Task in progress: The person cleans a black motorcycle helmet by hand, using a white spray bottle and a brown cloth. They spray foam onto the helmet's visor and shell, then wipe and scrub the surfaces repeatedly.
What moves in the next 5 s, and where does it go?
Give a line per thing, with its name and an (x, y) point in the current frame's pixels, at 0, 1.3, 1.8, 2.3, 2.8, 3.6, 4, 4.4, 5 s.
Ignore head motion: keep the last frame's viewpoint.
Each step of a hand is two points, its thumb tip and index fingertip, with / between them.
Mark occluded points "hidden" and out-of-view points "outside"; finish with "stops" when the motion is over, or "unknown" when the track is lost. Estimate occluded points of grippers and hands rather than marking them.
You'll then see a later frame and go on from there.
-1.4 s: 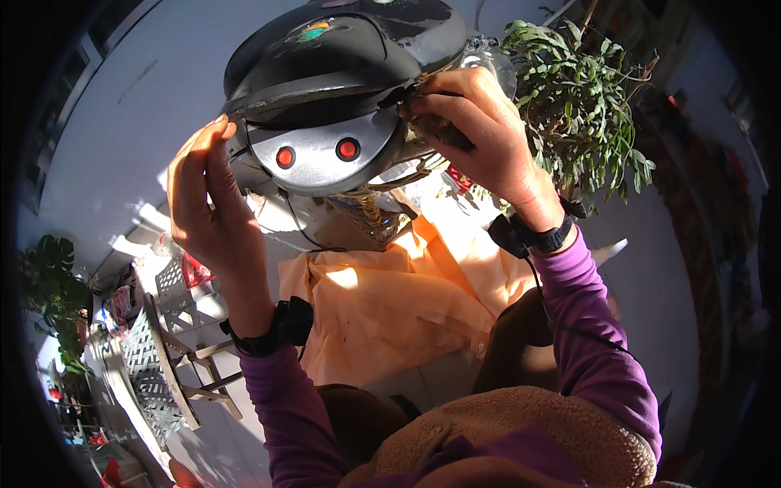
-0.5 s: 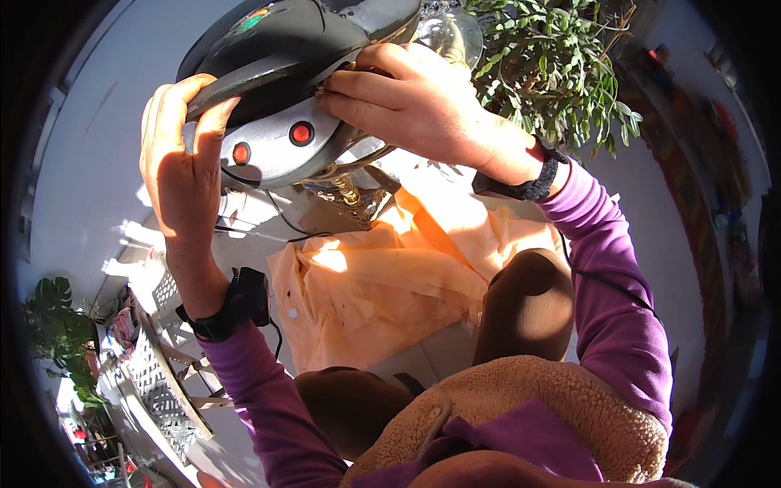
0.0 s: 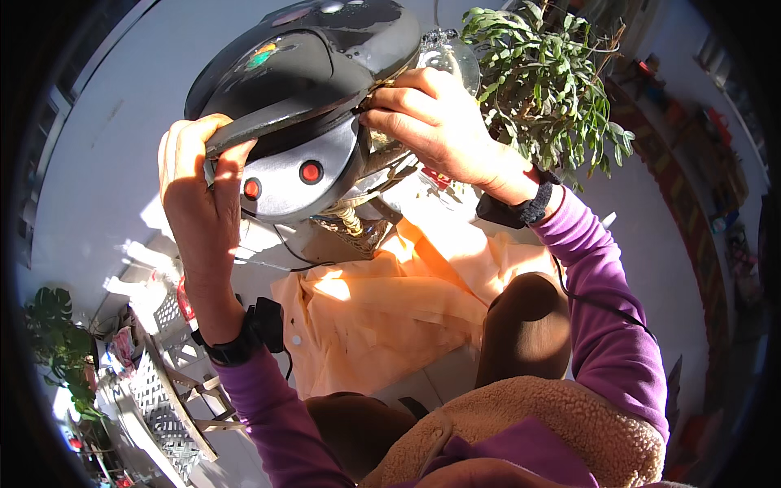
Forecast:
white spray bottle: (608, 221) (608, 221) (571, 210) (414, 404) (319, 392) (211, 414) (183, 394) (163, 414) (241, 427)
left hand: (236, 139)/(224, 126) (151, 165)/(149, 160) (240, 141)/(216, 132) (167, 182)/(139, 157) (73, 271)/(65, 258) (59, 312)/(51, 295) (62, 305)/(56, 291) (69, 299)/(63, 285) (99, 253)/(93, 241)
right hand: (396, 125)/(371, 113) (582, 234)/(610, 230) (573, 205)/(579, 178) (480, 210)/(441, 153) (427, 191)/(406, 150) (349, 213)/(333, 170) (301, 217)/(289, 176) (310, 224)/(296, 180) (434, 175)/(426, 137)

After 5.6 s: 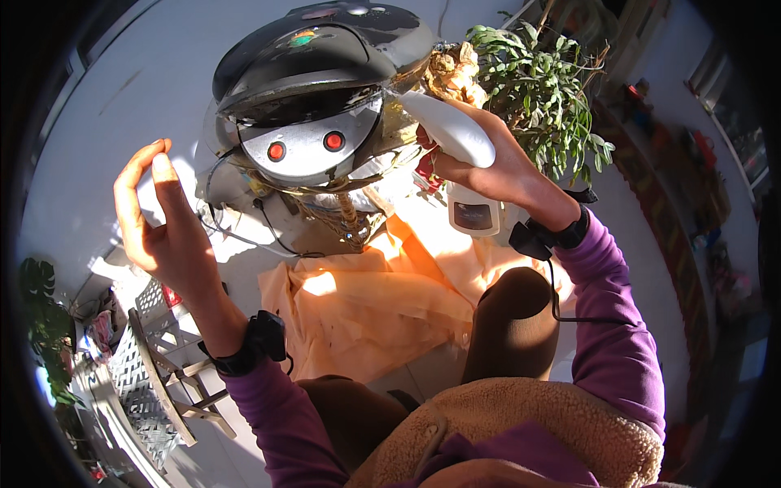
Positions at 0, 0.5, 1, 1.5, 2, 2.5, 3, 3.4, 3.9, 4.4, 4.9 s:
white spray bottle: (464, 156) (470, 149) (467, 147) (505, 178) (559, 228) (549, 227) (548, 236) (564, 217) stops
left hand: (156, 159)/(157, 146) (186, 152)/(184, 135) (237, 148)/(201, 120) (331, 167)/(282, 122) (320, 170)/(257, 120) (333, 172)/(260, 116) (289, 139)/(233, 122) (200, 156)/(207, 157) (218, 145)/(196, 116) (266, 117)/(240, 81) (267, 115)/(242, 84)
right hand: (440, 164)/(419, 130) (435, 154)/(428, 126) (433, 155)/(421, 123) (497, 185)/(483, 136) (566, 200)/(571, 193) (554, 207)/(567, 207) (538, 244)/(555, 247) (508, 199)/(502, 185) (430, 90)/(432, 57) (435, 87)/(432, 71) (457, 129)/(453, 95)

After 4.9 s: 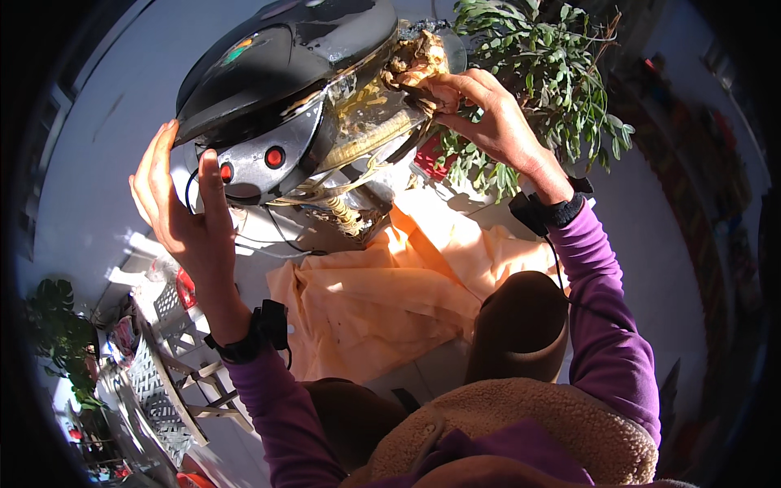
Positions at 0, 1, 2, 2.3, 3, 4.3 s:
crumpled brown cloth: (417, 66) (381, 73) (345, 115) (351, 112) (344, 100) (376, 82)
left hand: (209, 151)/(177, 126) (184, 153)/(188, 110) (184, 176)/(181, 121) (187, 168)/(182, 120) (188, 170)/(181, 122) (217, 120)/(208, 105)
right hand: (443, 121)/(434, 82) (382, 113)/(365, 89) (266, 181)/(236, 178) (291, 161)/(261, 147) (334, 127)/(311, 109) (336, 125)/(321, 115)

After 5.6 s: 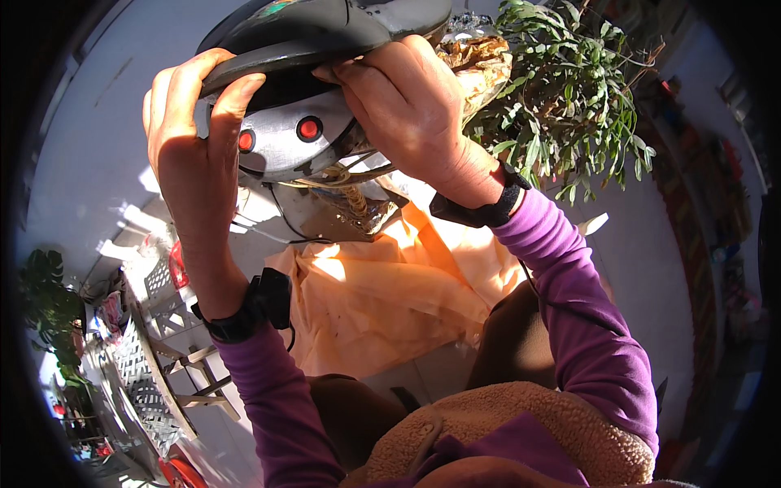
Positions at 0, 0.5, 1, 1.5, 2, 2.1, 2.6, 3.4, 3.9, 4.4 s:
crumpled brown cloth: (470, 68) (468, 66) (465, 62) (470, 68) (450, 69) (451, 68) (444, 67) (459, 83) (463, 54) (470, 44)
left hand: (243, 80)/(238, 61) (251, 84)/(240, 61) (246, 82)/(231, 52) (193, 102)/(201, 60) (192, 94)/(208, 49) (200, 97)/(209, 48) (230, 82)/(221, 51) (205, 113)/(197, 66) (181, 127)/(180, 83) (184, 103)/(178, 84)
right hand: (356, 83)/(354, 73) (391, 77)/(382, 64) (431, 69)/(437, 57) (358, 99)/(343, 84) (332, 93)/(322, 81) (338, 91)/(326, 83) (392, 85)/(394, 74) (449, 110)/(466, 47) (484, 58)/(480, 30) (467, 26)/(487, 6)

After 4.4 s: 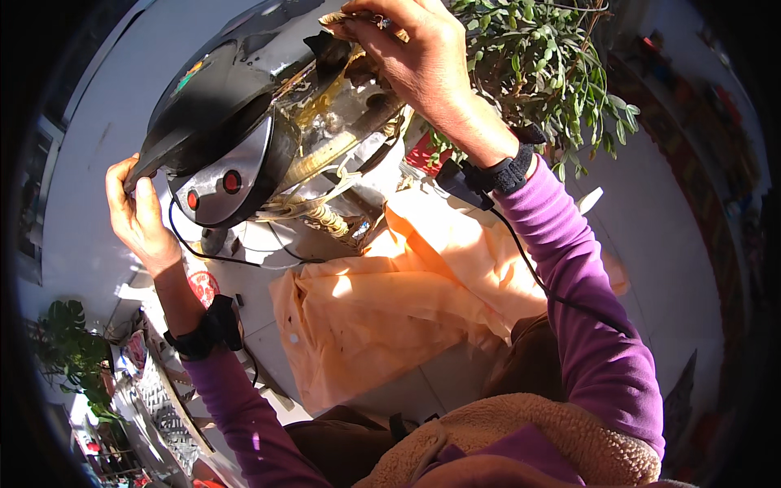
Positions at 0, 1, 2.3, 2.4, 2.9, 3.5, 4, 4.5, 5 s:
white spray bottle: (588, 201) (588, 201) (588, 201) (588, 201) (588, 201) (573, 212) (560, 224) (474, 163) (353, 201)
crumpled brown cloth: (364, 49) (351, 69) (396, 64) stops
left hand: (142, 176)/(136, 159) (142, 170)/(140, 153) (274, 164)/(164, 137) (281, 151)/(170, 131) (254, 160)/(145, 156) (253, 179)/(146, 160) (207, 186)/(125, 167) (160, 182)/(132, 148) (159, 184)/(139, 142)
right hand: (352, 32)/(358, 5) (364, 49)/(365, 34) (379, 25)/outside (432, 42)/(412, 10) (637, 228)/(645, 218) (563, 212)/(588, 195) (551, 219)/(558, 201) (461, 205)/(423, 134) (317, 220)/(312, 180)

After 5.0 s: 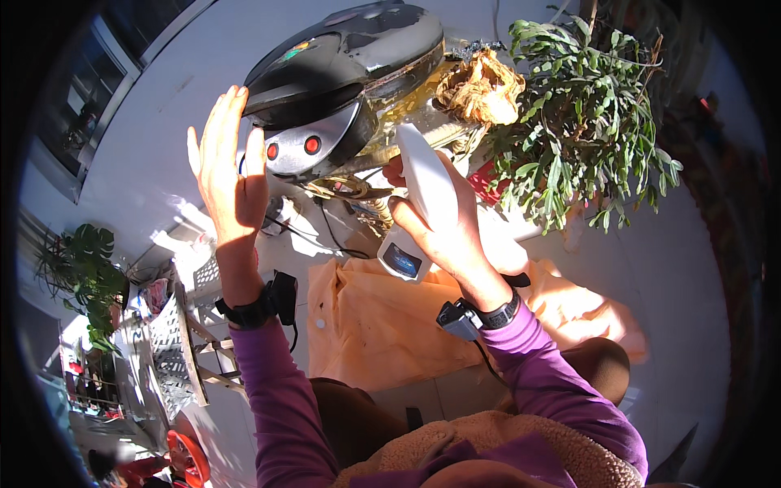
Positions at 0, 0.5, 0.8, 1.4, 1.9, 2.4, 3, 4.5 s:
white spray bottle: (417, 201) (410, 205) (429, 189) (459, 167) (455, 170) (481, 164) (449, 183) (609, 260)
right hand: (393, 201)/(397, 166) (386, 206)/(392, 173) (400, 185)/(412, 162) (429, 154)/(440, 135) (429, 154)/(437, 132) (457, 143)/(462, 121) (420, 181)/(428, 145) (618, 241)/(625, 236)

